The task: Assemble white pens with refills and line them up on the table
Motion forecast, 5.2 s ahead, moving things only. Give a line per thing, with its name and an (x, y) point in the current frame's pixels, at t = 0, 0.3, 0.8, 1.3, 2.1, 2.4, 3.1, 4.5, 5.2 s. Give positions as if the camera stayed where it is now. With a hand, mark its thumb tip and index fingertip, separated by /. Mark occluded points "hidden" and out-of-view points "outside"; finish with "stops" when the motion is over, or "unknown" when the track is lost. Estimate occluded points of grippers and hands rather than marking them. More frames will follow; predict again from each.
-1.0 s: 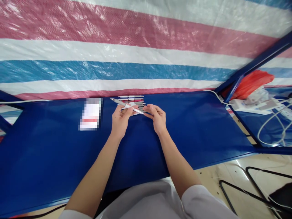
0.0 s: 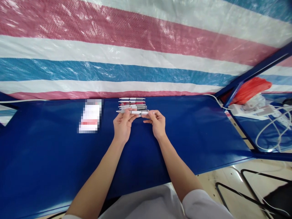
white retractable pen: (135, 113) (141, 114) (163, 114) (164, 114) stops
left hand: (129, 110)/(132, 110) (137, 114)/(140, 114) (145, 136)/(148, 130) (145, 139)/(148, 129) (146, 141)/(153, 130) stops
right hand: (150, 111)/(148, 112) (157, 109)/(155, 111) (176, 107)/(173, 107) (179, 109)/(176, 110) (180, 107)/(175, 111) stops

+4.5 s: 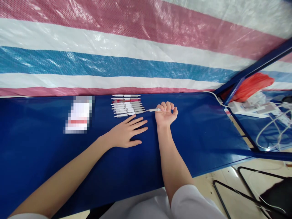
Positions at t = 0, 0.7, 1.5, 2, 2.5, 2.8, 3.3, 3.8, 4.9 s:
white retractable pen: (160, 109) (160, 110) (160, 110) (160, 110) (162, 110) (159, 114) (155, 116) (143, 119) (156, 98)
left hand: (141, 141)/(149, 129) (141, 141)/(148, 130) (141, 141)/(148, 130) (141, 142)/(148, 130) (141, 141)/(148, 130) (137, 127)/(143, 123) (141, 121)/(143, 119) (138, 121)/(140, 121) (140, 140)/(146, 130)
right hand: (176, 106)/(173, 110) (177, 106)/(173, 110) (177, 106)/(173, 110) (176, 106)/(172, 111) (184, 106)/(175, 110) (184, 105)/(171, 113) (175, 105)/(166, 112) (149, 123)/(142, 118) (159, 99)/(154, 98)

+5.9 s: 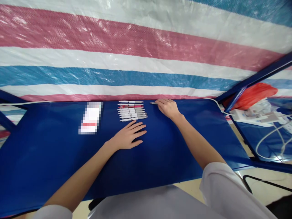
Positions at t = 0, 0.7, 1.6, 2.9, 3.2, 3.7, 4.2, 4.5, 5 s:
white retractable pen: (133, 119) (133, 119) (136, 118) (142, 123) (146, 116) (147, 116) (146, 116) (146, 117) (145, 120)
gray pen grip section: (142, 117) (142, 117) (143, 117) (147, 115) (151, 110) (152, 111) (151, 111) (151, 111) (150, 114)
left hand: (142, 141)/(148, 133) (134, 143)/(138, 134) (136, 123)/(138, 120) (142, 128)/(144, 126) (146, 124)/(146, 119) (146, 121)/(146, 118) (145, 121)/(145, 118) (146, 123)/(146, 122) (145, 123)/(145, 125)
right hand: (159, 104)/(155, 102) (143, 134)/(142, 125) (142, 138)/(140, 128) (147, 115)/(147, 114) (151, 110)/(152, 109) (153, 108)/(153, 109) (152, 108)/(154, 111) (152, 109)/(154, 111) (151, 110)/(152, 109)

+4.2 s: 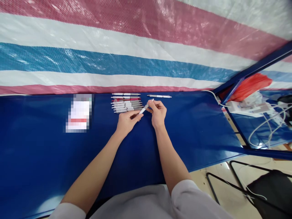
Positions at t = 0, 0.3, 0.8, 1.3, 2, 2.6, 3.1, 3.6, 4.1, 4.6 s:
white retractable pen: (143, 109) (144, 111) (142, 114) (142, 114) (142, 115) (142, 114) (141, 115) stops
gray pen grip section: (148, 104) (149, 105) (147, 107) (147, 108) (147, 108) (148, 108) (146, 109) stops
left hand: (142, 115)/(142, 112) (144, 116)/(144, 116) (143, 117)/(143, 119) (142, 119)/(144, 118) (142, 119)/(143, 116) (143, 118)/(144, 115) (141, 118)/(143, 117) stops

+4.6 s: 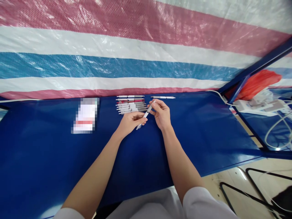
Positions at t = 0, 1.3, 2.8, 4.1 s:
white retractable pen: (146, 115) (146, 115) (144, 116) (141, 124)

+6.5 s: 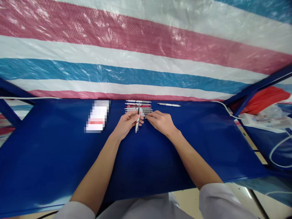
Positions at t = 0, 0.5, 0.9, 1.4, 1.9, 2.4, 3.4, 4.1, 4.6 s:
black ink refill: (139, 111) (140, 114) (146, 117) (145, 119) (148, 119) (154, 118) (151, 119) stops
left hand: (140, 115)/(141, 114) (141, 118)/(143, 116) (142, 122)/(144, 119) (143, 122)/(144, 123) (145, 127)/(146, 121) (138, 115)/(136, 111) (140, 117)/(138, 113) (139, 117)/(138, 112) (145, 124)/(144, 122)
right hand: (150, 118)/(146, 119) (150, 115)/(150, 110) (150, 116)/(149, 113) (148, 117)/(148, 114) (153, 115)/(152, 109) (161, 108)/(160, 105) (155, 111)/(154, 108) stops

